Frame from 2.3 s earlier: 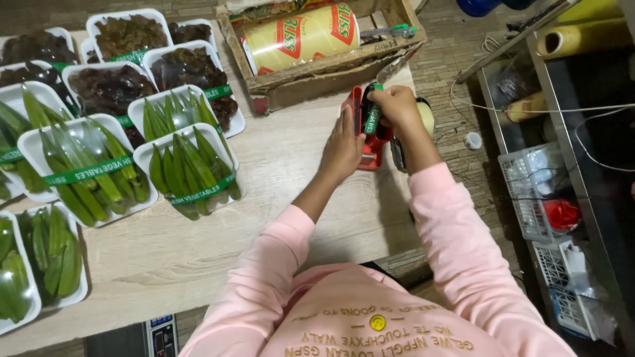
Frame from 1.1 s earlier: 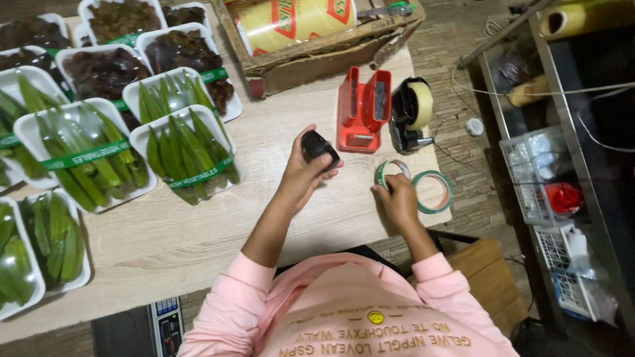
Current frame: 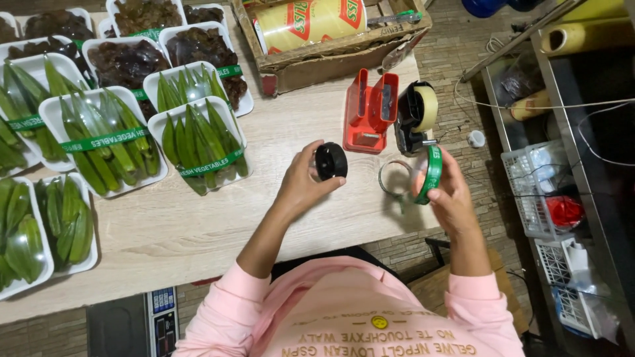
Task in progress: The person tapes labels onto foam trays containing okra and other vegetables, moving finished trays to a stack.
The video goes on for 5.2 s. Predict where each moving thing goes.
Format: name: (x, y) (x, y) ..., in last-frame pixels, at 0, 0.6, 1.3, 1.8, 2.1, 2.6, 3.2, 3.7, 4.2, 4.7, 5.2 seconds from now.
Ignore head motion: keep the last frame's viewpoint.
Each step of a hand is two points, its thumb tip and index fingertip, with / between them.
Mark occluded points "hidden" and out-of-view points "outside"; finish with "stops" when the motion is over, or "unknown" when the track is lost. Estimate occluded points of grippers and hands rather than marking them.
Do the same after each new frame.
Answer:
black plastic tape spool hub: (330, 162) (329, 169) (314, 167) (324, 188) (322, 187) (330, 191) (330, 195) (328, 185) (327, 187) (307, 169) (288, 166)
full green Fresh Vegetables tape roll: (428, 175) (376, 162) (363, 164) (349, 182) (342, 182) (351, 189) (352, 190) (349, 180) (353, 181) (353, 151) (350, 147)
left hand: (342, 185)/(321, 143) (337, 196)/(315, 135) (322, 199)/(300, 131) (337, 227)/(331, 147) (341, 232)/(329, 146) (347, 223)/(340, 177) (344, 242)/(320, 175) (330, 218)/(336, 175) (340, 223)/(346, 194) (316, 207)/(315, 160) (306, 156)/(302, 144)
right hand: (425, 195)/(440, 149) (418, 170)/(375, 136) (377, 224)/(400, 114) (341, 239)/(372, 144) (349, 239)/(357, 191) (396, 216)/(378, 147) (368, 250)/(367, 145) (355, 230)/(371, 155) (388, 199)/(379, 170) (367, 199)/(395, 164) (358, 199)/(378, 164)

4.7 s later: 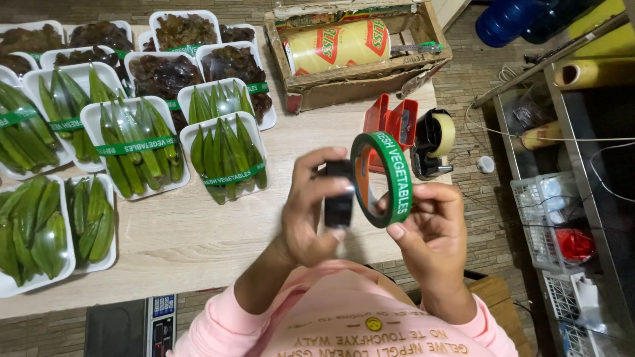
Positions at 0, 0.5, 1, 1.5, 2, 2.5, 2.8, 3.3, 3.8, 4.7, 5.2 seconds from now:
black plastic tape spool hub: (338, 194) (315, 187) (312, 162) (311, 164) (309, 169) (316, 175) (315, 173) (312, 169) (316, 174) (308, 165) (314, 167)
full green Fresh Vegetables tape roll: (382, 179) (378, 174) (351, 190) (352, 191) (356, 187) (360, 197) (364, 184) (355, 190) (361, 199) (356, 207) (362, 202)
left hand: (345, 232)/(346, 186) (333, 179)/(329, 167) (329, 158)/(334, 143) (335, 161)/(345, 148) (343, 170)/(350, 154) (357, 199)/(363, 186) (348, 171)/(338, 132) (352, 183)/(358, 169) (351, 179)/(351, 154) (343, 179)/(350, 168) (343, 170)/(345, 150)
right hand: (390, 225)/(419, 193) (379, 224)/(401, 191) (366, 238)/(357, 207) (366, 226)/(353, 204) (370, 230)/(357, 216) (377, 235)/(361, 209) (379, 233)/(368, 213) (369, 234)/(357, 217) (376, 235)/(356, 209) (368, 248)/(346, 227) (372, 253)/(356, 231)

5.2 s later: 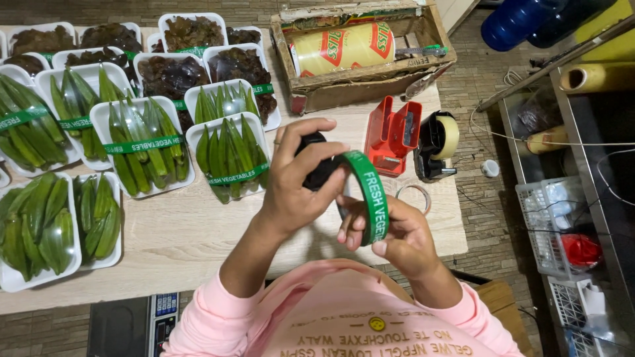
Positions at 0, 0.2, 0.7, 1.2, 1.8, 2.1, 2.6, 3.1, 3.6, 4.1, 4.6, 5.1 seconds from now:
black plastic tape spool hub: (316, 162) (314, 159) (325, 175) (348, 209) (322, 198) (309, 194) (304, 203) (304, 203) (304, 203) hidden hidden hidden
full green Fresh Vegetables tape roll: (364, 197) (362, 202) (368, 204) (392, 222) (420, 222) (405, 209) (345, 193) (328, 179) (333, 178) (337, 178) (348, 179) (350, 183)
left hand: (345, 166)/(348, 145) (351, 173)/(353, 163) (358, 180)/(363, 158) (377, 201)/(372, 173) (336, 196)/(325, 187) (327, 201)/(319, 183) (328, 161)/(337, 125) (317, 141)/(326, 130) (316, 137)/(326, 128) (319, 158)/(345, 152) (333, 141)/(347, 133) (329, 152)/(334, 131)
right hand: (374, 248)/(358, 226) (371, 249)/(349, 222) (383, 239)/(355, 216) (417, 263)/(388, 241) (438, 272)/(415, 253) (413, 263)/(394, 244) (339, 246)/(327, 233) (343, 232)/(319, 205) (352, 223)/(330, 209) (355, 218)/(334, 202) (363, 217)/(341, 183) (376, 216)/(336, 163)

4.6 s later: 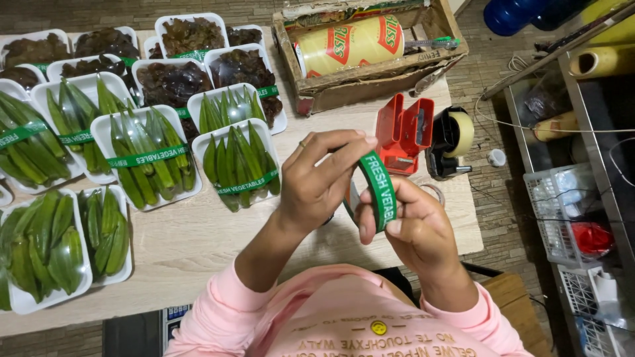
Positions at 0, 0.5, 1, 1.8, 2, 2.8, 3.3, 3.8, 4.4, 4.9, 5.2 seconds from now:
full green Fresh Vegetables tape roll: (373, 191) (376, 195) (376, 198) (372, 191) (371, 192) (377, 192) (370, 204) (371, 204) (359, 196) (364, 200) (372, 209)
left hand: (357, 152)/(373, 144) (350, 161)/(357, 140) (349, 158)/(361, 142) (346, 161)/(347, 139) (346, 162)/(346, 141) (354, 167)/(356, 155) (350, 169)/(368, 164) (342, 177)/(367, 176) (352, 169)/(343, 125) (347, 163)/(360, 149) (363, 177)/(373, 164)
right hand: (389, 230)/(363, 194) (409, 233)/(360, 175) (414, 234)/(365, 189) (422, 210)/(371, 178) (416, 215)/(372, 178) (423, 213)/(381, 173) (399, 236)/(369, 210) (396, 232)/(375, 220) (379, 241)/(358, 222) (387, 244)/(360, 227) (392, 248)/(360, 217)

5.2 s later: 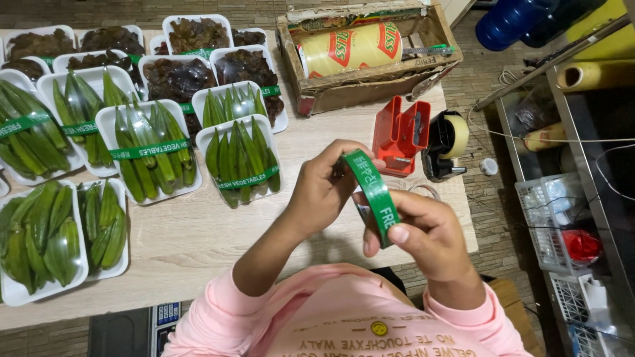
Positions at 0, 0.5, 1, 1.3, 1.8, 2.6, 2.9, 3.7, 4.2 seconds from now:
full green Fresh Vegetables tape roll: (372, 197) (368, 197) (366, 199) (367, 198) (369, 203) (369, 207) (364, 204) (370, 213) (369, 206)
left hand: (363, 169)/(373, 155) (356, 159)/(367, 147) (384, 200)/(400, 181) (370, 167)/(378, 137) (386, 191)/(404, 173) (378, 188)/(396, 179) (377, 181)/(387, 146) (383, 204)/(403, 186) (367, 183)/(394, 159)
right hand: (391, 233)/(361, 205) (396, 236)/(370, 224) (382, 229)/(364, 215) (387, 230)/(364, 217) (380, 226)/(359, 215) (381, 231)/(355, 219) (381, 231)/(356, 222) (377, 228)/(355, 214) (390, 215)/(366, 225)

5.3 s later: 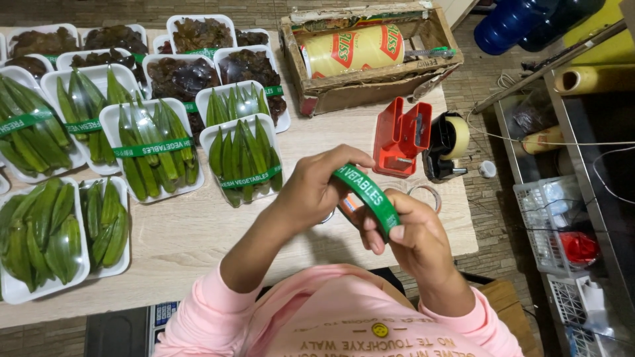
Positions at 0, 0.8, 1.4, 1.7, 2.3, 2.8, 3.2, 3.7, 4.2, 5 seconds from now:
full green Fresh Vegetables tape roll: (364, 199) (370, 215) (378, 195) (372, 194) (385, 230) (391, 251) (393, 251) (395, 250) (398, 258) (400, 241)
left hand: (359, 172)/(374, 158) (373, 198)/(382, 193) (359, 174)/(379, 152) (346, 174)/(363, 162) (393, 252)/(389, 215) (403, 277)/(398, 236) (407, 267)/(403, 246) (408, 266)/(401, 246) (409, 269)/(406, 244) (401, 266)/(394, 232)
right hand: (390, 237)/(367, 228) (385, 237)/(361, 240) (399, 211)/(378, 185) (405, 229)/(385, 183) (435, 254)/(405, 212) (448, 260)/(404, 231) (445, 257)/(404, 233) (449, 252)/(407, 232) (446, 266)/(408, 240) (446, 265)/(415, 229)

